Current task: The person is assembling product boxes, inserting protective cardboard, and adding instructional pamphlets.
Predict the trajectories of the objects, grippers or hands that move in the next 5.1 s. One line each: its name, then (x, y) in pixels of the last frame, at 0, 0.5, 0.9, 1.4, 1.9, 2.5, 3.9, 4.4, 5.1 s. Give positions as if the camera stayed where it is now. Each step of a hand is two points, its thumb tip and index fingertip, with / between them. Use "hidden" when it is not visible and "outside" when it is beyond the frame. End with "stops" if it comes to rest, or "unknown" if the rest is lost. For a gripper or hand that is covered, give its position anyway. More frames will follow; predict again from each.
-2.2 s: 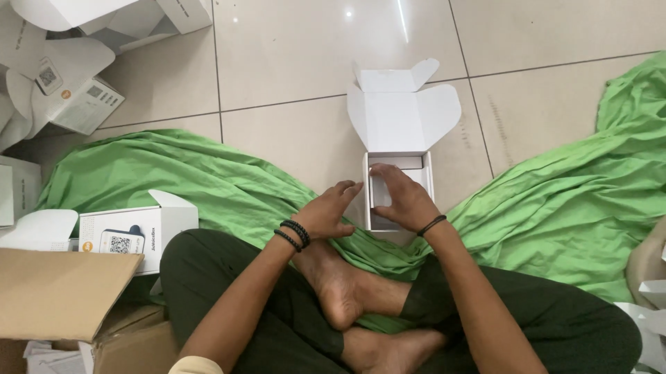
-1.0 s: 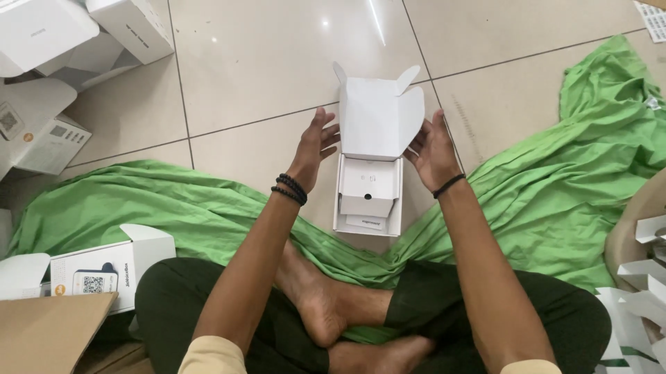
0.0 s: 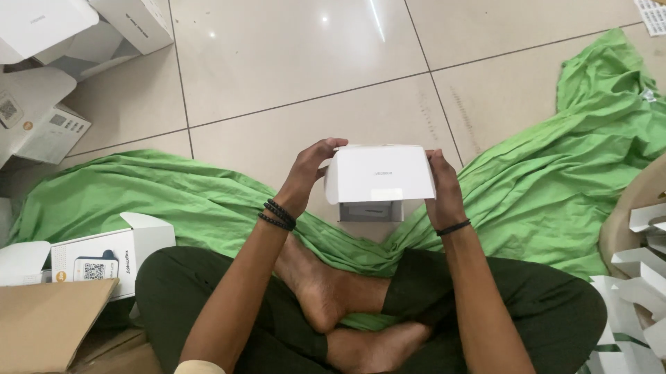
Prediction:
white Jio product box: (375, 182) (368, 194) (366, 172) (366, 157) (363, 148) (359, 149) hidden hidden hidden
white Jio product box: hidden hidden hidden hidden hidden hidden (102, 67) (281, 116) (357, 178)
white product box with open flaps: (137, 23) (137, 23) (137, 23) (137, 23) (137, 23) (137, 23) (137, 23) (164, 26) (249, 52)
left hand: (333, 142)/(346, 143) (346, 182)/(330, 146) (321, 167)/(329, 161) (323, 175)/(317, 142) (338, 162)/(318, 130) (309, 187)/(306, 173) (140, 30)/(123, 36) (303, 151)/(302, 144) (349, 224)/(365, 211)
right hand: (441, 152)/(414, 154) (398, 176)/(403, 156) (419, 166)/(411, 157) (431, 165)/(407, 137) (394, 159)/(405, 133) (391, 199)/(406, 186) (307, 187)/(303, 175) (342, 160)/(354, 148) (411, 230)/(425, 210)

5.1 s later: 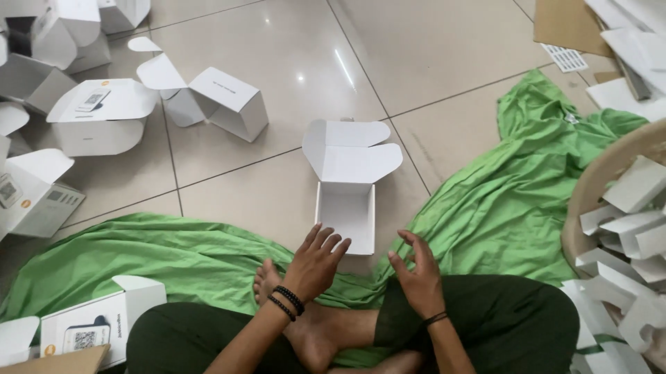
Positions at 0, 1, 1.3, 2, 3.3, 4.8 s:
left hand: (333, 256)/(346, 241) (337, 250)/(341, 242) (283, 273)/(280, 254) outside outside outside
right hand: (391, 253)/(402, 232) (359, 275)/(361, 259) (274, 287)/(272, 273) outside outside outside

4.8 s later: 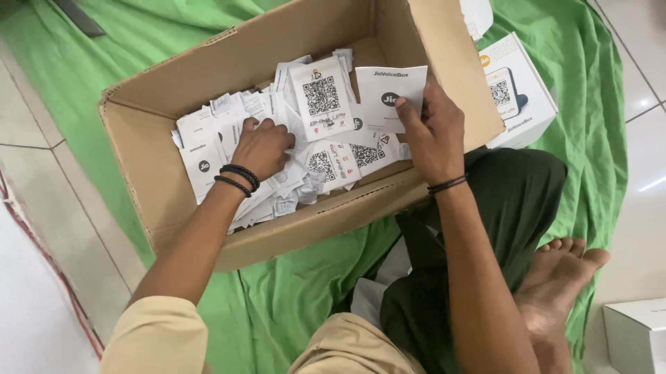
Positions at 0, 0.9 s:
left hand: (283, 156)/(288, 145) (285, 115)/(277, 109)

